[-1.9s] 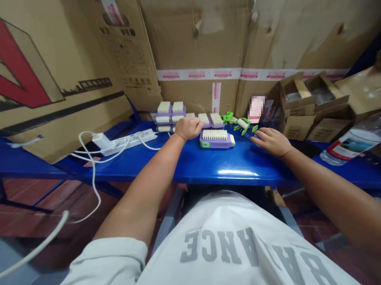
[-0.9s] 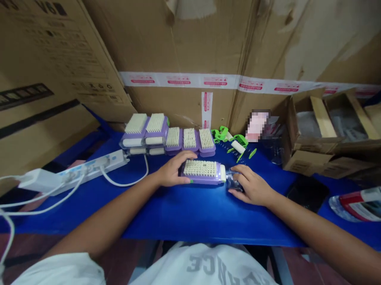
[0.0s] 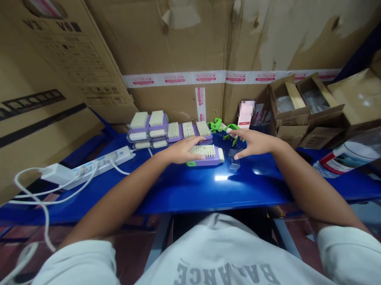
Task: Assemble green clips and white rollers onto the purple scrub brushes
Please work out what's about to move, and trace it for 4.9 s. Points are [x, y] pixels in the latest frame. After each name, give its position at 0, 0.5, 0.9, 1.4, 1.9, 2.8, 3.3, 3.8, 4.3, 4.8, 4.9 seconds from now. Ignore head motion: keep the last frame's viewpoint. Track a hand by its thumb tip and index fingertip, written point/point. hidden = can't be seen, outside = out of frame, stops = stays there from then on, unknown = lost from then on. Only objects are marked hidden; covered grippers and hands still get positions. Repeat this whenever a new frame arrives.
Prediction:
clear plastic cap: [234, 158] [233, 156] [232, 154] [233, 155] [232, 155] [229, 155] [229, 155] [228, 155] [227, 155] stops
left hand: [204, 158]/[206, 140] [204, 166]/[203, 141] [204, 164]/[203, 144] [194, 167]/[197, 140] [196, 170]/[200, 151] stops
right hand: [234, 160]/[226, 134] [231, 169]/[227, 152] [233, 167]/[231, 156] [232, 167]/[229, 153] [229, 168]/[228, 154] [226, 168]/[224, 154] [226, 168]/[220, 150] [225, 168]/[218, 150] [224, 168]/[218, 149] stops

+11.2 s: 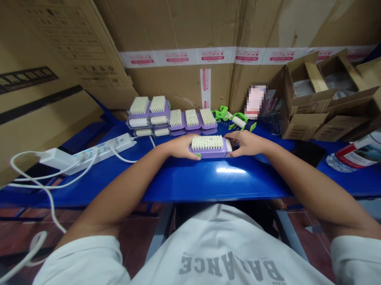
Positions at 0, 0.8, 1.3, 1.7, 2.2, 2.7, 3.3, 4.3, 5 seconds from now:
clear plastic cap: [230, 145] [230, 145] [230, 146] [230, 145] [229, 146] [230, 146] [229, 146] [224, 168] [210, 170]
left hand: [199, 160]/[203, 141] [200, 160]/[204, 141] [200, 160]/[204, 141] [200, 160]/[204, 141] [200, 160]/[204, 141] [200, 160]/[204, 142] [200, 160]/[204, 141] [202, 153]/[203, 135] [206, 165]/[207, 128]
right hand: [227, 157]/[221, 141] [227, 157]/[223, 145] [227, 157]/[224, 146] [227, 158]/[223, 145] [227, 158]/[223, 145] [227, 158]/[224, 146] [227, 158]/[223, 145] [223, 157]/[234, 157] [219, 162]/[222, 161]

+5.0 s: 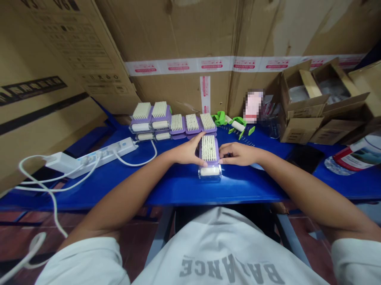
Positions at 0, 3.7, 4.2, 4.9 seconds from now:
purple scrub brush: [209, 153] [128, 125] stops
left hand: [206, 168]/[207, 131] [137, 128]/[132, 127] unknown

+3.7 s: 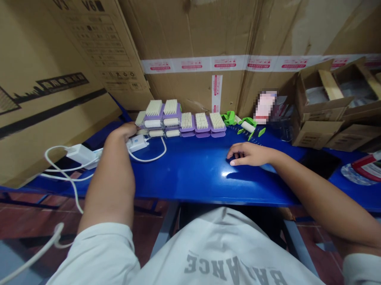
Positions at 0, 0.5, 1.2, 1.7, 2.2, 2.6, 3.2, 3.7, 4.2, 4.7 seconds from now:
purple scrub brush: [217, 123] [217, 123] [217, 123] [217, 123] [217, 123] [221, 130] [218, 147] [218, 144] stops
right hand: [229, 166]/[227, 161] [230, 166]/[227, 161] [229, 167]/[227, 162] [229, 168]/[227, 161] [229, 169]/[226, 161] [230, 168]/[227, 161] [230, 168]/[228, 161] [230, 160]/[237, 159] [233, 145]/[235, 146] [247, 128]/[245, 125]

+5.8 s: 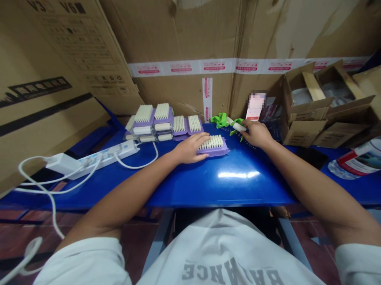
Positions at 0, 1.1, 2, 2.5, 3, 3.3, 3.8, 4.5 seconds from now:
green plastic clip: [240, 121] [240, 121] [221, 118] [230, 125] [238, 129] [238, 131] [240, 133] [239, 136]
left hand: [207, 155]/[211, 139] [206, 155]/[211, 140] [207, 161]/[212, 142] [197, 146]/[211, 146] [202, 149]/[210, 146] stops
right hand: [242, 131]/[241, 124] [246, 128]/[245, 121] [224, 126]/[221, 123] [230, 135]/[229, 135] [234, 130]/[233, 128] [234, 132]/[231, 128] [235, 135]/[230, 130] [233, 139]/[231, 137]

